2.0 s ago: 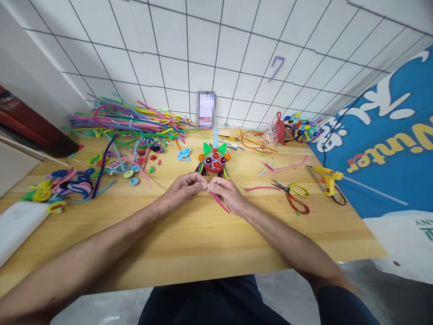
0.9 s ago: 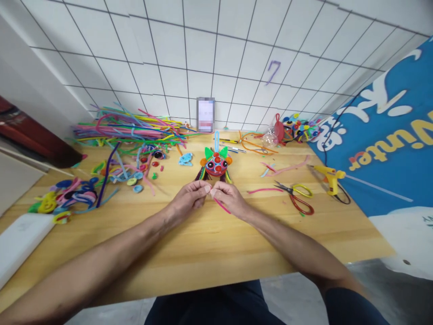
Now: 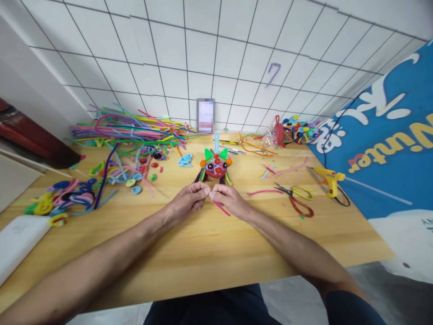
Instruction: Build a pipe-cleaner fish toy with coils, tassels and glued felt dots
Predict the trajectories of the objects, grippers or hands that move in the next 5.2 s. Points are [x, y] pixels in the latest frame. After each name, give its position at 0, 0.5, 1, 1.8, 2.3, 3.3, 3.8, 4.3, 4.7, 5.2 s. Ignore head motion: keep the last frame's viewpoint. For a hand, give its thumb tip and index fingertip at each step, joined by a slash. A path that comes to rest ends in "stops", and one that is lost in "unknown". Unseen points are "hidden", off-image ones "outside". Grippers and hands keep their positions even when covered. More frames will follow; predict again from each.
hot pink pipe cleaner: [219, 205] [224, 204] [218, 199] [212, 196] [212, 196] [213, 194] [220, 183] [217, 183] stops
left hand: [212, 189]/[208, 193] [213, 196]/[208, 198] [212, 187]/[207, 191] [209, 194]/[206, 198] [211, 194]/[209, 198] [211, 194]/[212, 198] [221, 182]/[218, 186] [216, 181]/[215, 187] [215, 186]/[216, 190] [216, 186]/[217, 188]
right hand: [208, 194]/[215, 201] [211, 197]/[216, 203] [209, 191]/[213, 196] [214, 195]/[213, 199] [216, 196]/[215, 200] [220, 193]/[217, 197] [224, 181]/[225, 187] [219, 182]/[220, 186] [222, 185]/[220, 191] [222, 184]/[221, 190]

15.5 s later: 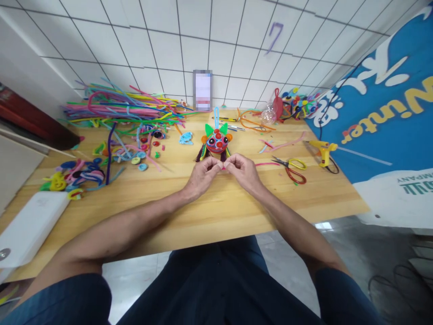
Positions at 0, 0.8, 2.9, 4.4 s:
yellow hot glue gun: [324, 147] [324, 147] hidden [248, 150]
right hand: [224, 163]/[226, 166] [316, 160]/[317, 160] unknown

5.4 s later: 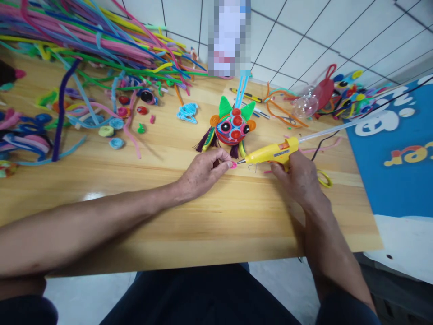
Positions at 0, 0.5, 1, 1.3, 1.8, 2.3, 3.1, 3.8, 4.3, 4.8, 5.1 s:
yellow hot glue gun: [274, 153] [274, 152] [272, 153] [274, 153] [275, 152] [274, 153] [276, 151] [353, 161] [352, 160] [357, 163] [357, 163]
pale pink pipe cleaner: [327, 148] [327, 148] [327, 148] [327, 148] [327, 148] [327, 148] [327, 148] [327, 148] [327, 148] [335, 140] [323, 141]
right hand: [271, 162]/[277, 163] [271, 162]/[277, 164] [269, 162]/[274, 162] [270, 162]/[275, 161] [271, 162]/[276, 162] [271, 163]/[276, 162] [271, 160]/[279, 162] [343, 166]/[349, 165] [350, 174]/[359, 178] [302, 144]/[301, 142] [321, 140]/[318, 135]

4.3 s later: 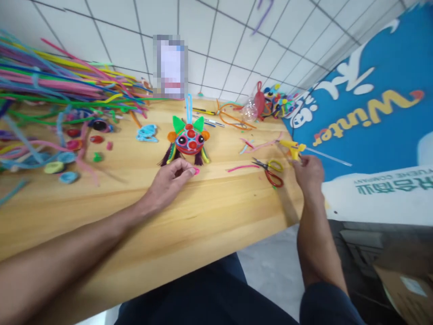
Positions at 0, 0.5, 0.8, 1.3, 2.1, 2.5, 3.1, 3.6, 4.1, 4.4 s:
pale pink pipe cleaner: [266, 144] [274, 135] [268, 137] [262, 137] stops
right hand: [294, 158]/[301, 159] [257, 142]/[257, 141] [268, 136]/[267, 133] [212, 166]/[211, 168] [202, 173]/[203, 179] [204, 172]/[204, 172] [203, 173]/[204, 175] stops

